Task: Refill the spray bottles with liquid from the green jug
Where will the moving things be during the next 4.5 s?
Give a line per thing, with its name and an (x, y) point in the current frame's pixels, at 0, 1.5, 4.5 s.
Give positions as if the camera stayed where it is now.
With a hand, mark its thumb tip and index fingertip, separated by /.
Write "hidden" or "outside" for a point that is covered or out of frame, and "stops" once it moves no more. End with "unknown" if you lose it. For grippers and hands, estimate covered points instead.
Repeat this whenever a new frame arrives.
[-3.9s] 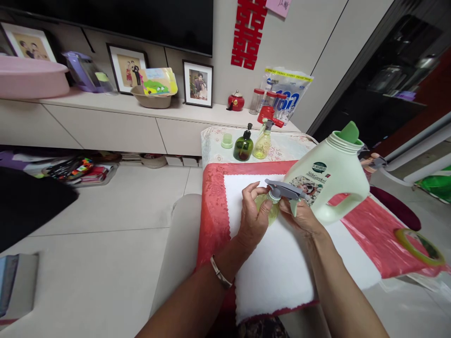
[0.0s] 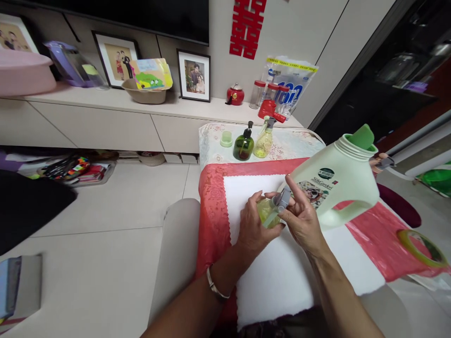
yellow spray bottle with grey trigger: (271, 210) (271, 211) (390, 194)
yellow spray bottle body: (264, 144) (264, 144) (266, 187)
grey trigger spray head with tube: (269, 123) (269, 123) (280, 149)
left hand: (282, 226)/(263, 194) (263, 216)/(252, 197) (280, 150)/(283, 151)
right hand: (278, 208)/(286, 176) (278, 207)/(284, 184) (301, 243)/(304, 216)

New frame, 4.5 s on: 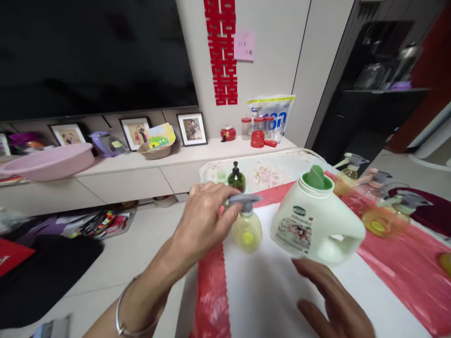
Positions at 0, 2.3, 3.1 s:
yellow spray bottle body: (247, 231) (270, 271) (288, 290)
grey trigger spray head with tube: (243, 201) (275, 244) (233, 227)
left hand: (241, 202)/(246, 201) (284, 293)/(273, 256) (301, 335)/(281, 267)
right hand: (290, 294)/(291, 259) (262, 258)/(267, 221) (239, 225)/(231, 224)

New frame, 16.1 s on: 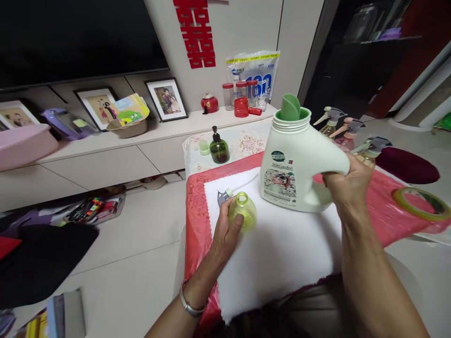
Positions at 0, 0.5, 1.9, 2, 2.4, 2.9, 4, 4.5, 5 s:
pale green detergent jug: (297, 160) (297, 167) stops
grey trigger spray head with tube: (223, 197) (223, 197) (219, 191) (213, 187) (160, 141) (181, 129) (252, 197) stops
left hand: (241, 213)/(237, 198) (222, 201)/(227, 196) (225, 191)/(217, 184) (219, 186)/(212, 182) (168, 138)/(161, 125) (191, 130)/(191, 105) (237, 194)/(264, 183) (225, 216)/(223, 209) (249, 214)/(243, 200)
right hand: (324, 171)/(324, 164) (314, 175)/(316, 168) (358, 188)/(371, 162) (356, 190)/(371, 162) (353, 192)/(366, 164) (346, 195)/(354, 169) (248, 208)/(239, 198) (246, 208)/(241, 198) (251, 209)/(248, 201)

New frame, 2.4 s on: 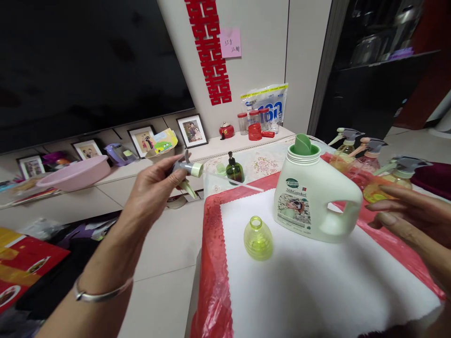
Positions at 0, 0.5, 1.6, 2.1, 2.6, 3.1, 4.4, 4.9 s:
yellow spray bottle body: (258, 239) (258, 239) (258, 239) (258, 239) (262, 242) (265, 245) (261, 241) (262, 241)
grey trigger spray head with tube: (186, 170) (203, 163) (266, 220) (261, 219) (264, 221) (264, 219) (264, 214) (262, 218)
left hand: (192, 168)/(188, 157) (211, 163)/(211, 143) (249, 217)/(275, 207) (239, 239)/(237, 232) (263, 238)/(257, 223) (258, 235)/(257, 221) (265, 228)/(256, 218) (269, 230)/(256, 218)
right hand: (376, 219)/(387, 188) (369, 223)/(374, 193) (262, 232)/(253, 221) (260, 232)/(254, 221) (264, 234)/(261, 224) (267, 232)/(264, 223) (263, 232)/(263, 223) (258, 238)/(254, 228)

